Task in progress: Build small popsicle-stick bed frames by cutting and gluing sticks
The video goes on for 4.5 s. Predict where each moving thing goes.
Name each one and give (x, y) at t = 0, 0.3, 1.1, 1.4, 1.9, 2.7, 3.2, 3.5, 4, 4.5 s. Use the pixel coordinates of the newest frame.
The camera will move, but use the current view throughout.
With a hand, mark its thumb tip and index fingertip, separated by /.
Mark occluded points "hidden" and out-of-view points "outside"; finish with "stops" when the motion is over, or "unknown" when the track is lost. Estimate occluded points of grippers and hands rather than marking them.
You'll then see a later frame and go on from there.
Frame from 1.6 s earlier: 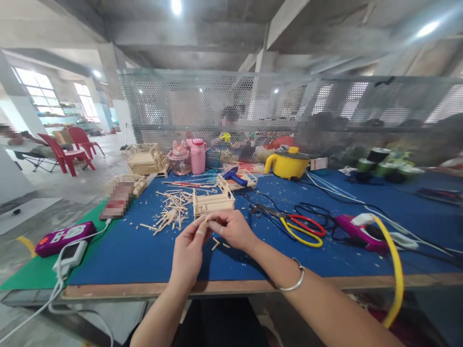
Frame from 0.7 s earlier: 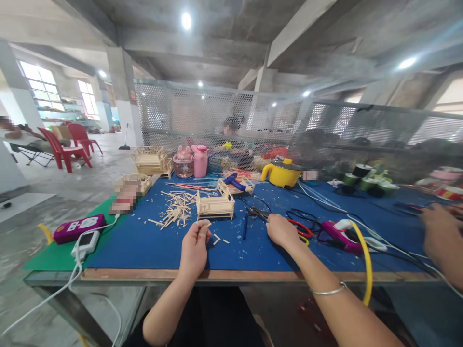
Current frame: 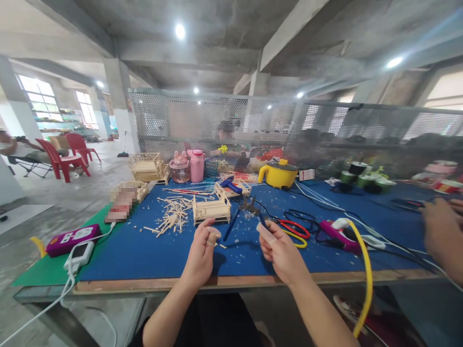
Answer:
blue-handled cutting pliers: (247, 212) (251, 220) (228, 215) (236, 215) (233, 232) (235, 240) (235, 242) (235, 241) (235, 246) (239, 235)
short wooden stick piece: (215, 238) (227, 245) (217, 239) (223, 234) (217, 233) (217, 236) (216, 235) (216, 235) (220, 236) hidden
left hand: (215, 231)/(221, 237) (226, 240)/(231, 251) (218, 235)/(212, 224) (209, 228)/(220, 235) (219, 233)/(221, 244) (218, 235)/(221, 245) (218, 235)/(220, 245) (220, 235)/(223, 241) (224, 235)/(219, 255) (220, 236)/(218, 254)
right hand: (257, 224)/(262, 233) (245, 247)/(240, 229) (219, 229)/(222, 227) (226, 224)/(227, 222) (243, 247)/(229, 229) (247, 258)/(231, 233) (247, 257)/(231, 234) (246, 256)/(230, 236) (243, 254)/(230, 241) (250, 247)/(237, 224)

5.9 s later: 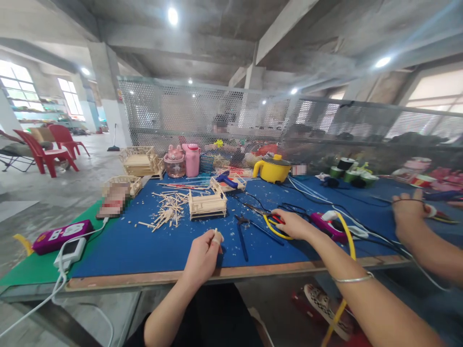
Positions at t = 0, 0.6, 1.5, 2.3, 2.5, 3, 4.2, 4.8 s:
scissors with red and yellow handles: (272, 221) (249, 244) (242, 248) (242, 245) (238, 244) (239, 247) (265, 218) (262, 218)
short wooden stick piece: (216, 231) (220, 236) (216, 239) hidden hidden hidden (221, 236) (214, 217)
left hand: (220, 233)/(223, 248) (221, 237)/(223, 253) (221, 241)/(225, 257) (219, 241)/(223, 254) (218, 238)/(222, 253) (216, 246)/(226, 250) (223, 235)/(225, 248) (220, 236)/(216, 228)
right hand: (281, 225)/(272, 215) (254, 250)/(240, 230) (235, 260)/(231, 233) (234, 259)/(230, 230) (230, 254)/(233, 230) (232, 254)/(237, 244) (267, 221)/(272, 226) (214, 214)/(213, 218)

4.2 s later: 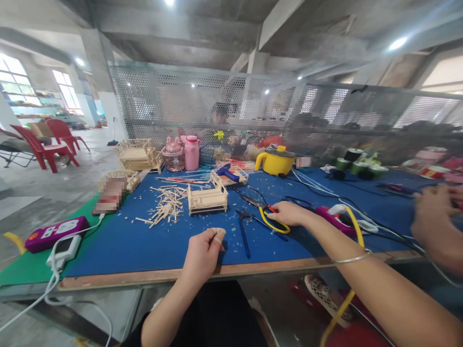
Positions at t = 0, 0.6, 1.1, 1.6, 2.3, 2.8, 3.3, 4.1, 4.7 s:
short wooden stick piece: (221, 232) (213, 212) (207, 202) (206, 201) stops
left hand: (223, 231)/(225, 244) (220, 232)/(216, 224) (198, 185)/(205, 182) (196, 191)/(206, 184) (196, 195)/(204, 180) (201, 200)/(206, 182) (200, 200)/(207, 181) (184, 174)/(187, 171) (194, 181)/(199, 188)
right hand: (269, 216)/(274, 220) (213, 209)/(212, 213) (208, 202)/(206, 201) (204, 202)/(202, 199) (205, 202)/(204, 202) (206, 203)/(204, 202) (211, 205)/(207, 202) (205, 203)/(203, 204) (205, 203)/(203, 205)

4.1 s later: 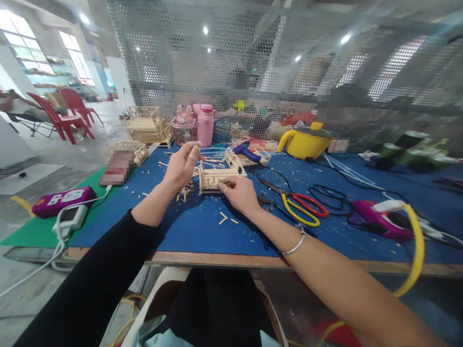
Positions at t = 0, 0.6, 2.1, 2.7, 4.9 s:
blue hot glue gun: (245, 150) (245, 150) (242, 146) (280, 131) hidden
left hand: (198, 147)/(202, 144) (209, 157)/(215, 165) (197, 143)/(197, 146) (205, 159)/(205, 163) (201, 155)/(203, 156)
right hand: (220, 184)/(217, 184) (220, 184)/(217, 186) (237, 141)/(241, 134) (277, 129)/(264, 146) unknown

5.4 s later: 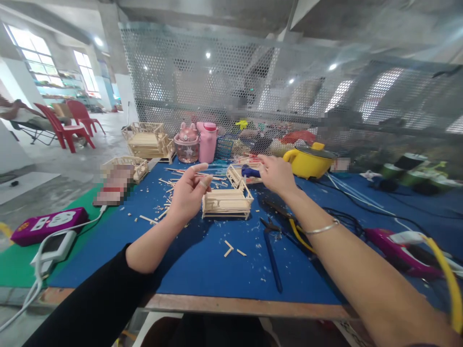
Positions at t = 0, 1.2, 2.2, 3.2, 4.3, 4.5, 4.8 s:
left hand: (211, 176)/(209, 166) (214, 191)/(215, 179) stops
right hand: (257, 168)/(253, 160) (228, 204)/(225, 204) (225, 205)/(222, 206) stops

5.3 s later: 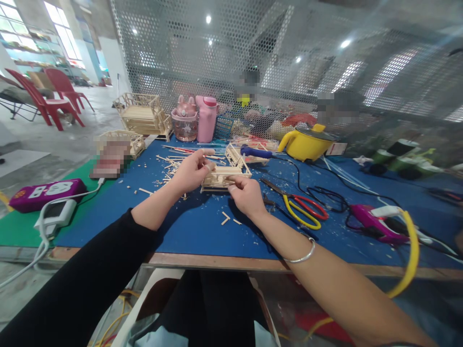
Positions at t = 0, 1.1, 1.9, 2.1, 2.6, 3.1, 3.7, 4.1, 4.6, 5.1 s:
short wooden stick piece: (225, 221) (225, 221) (225, 221) (225, 221) (225, 221) (225, 221) (225, 221) (225, 221) (230, 197) (226, 179)
left hand: (213, 166)/(215, 153) (212, 160)/(214, 150) (219, 178)/(228, 152) (218, 177)/(226, 153) (218, 171)/(226, 151) (202, 150)/(205, 140) (218, 155)/(224, 150) stops
right hand: (230, 186)/(221, 179) (224, 181)/(220, 183) (226, 182)/(219, 182) (231, 181)/(225, 179) (251, 165)/(246, 177) (278, 140)/(271, 155) (245, 178)/(245, 180) (239, 217)/(228, 216) (234, 195)/(230, 198) (230, 178)/(227, 180)

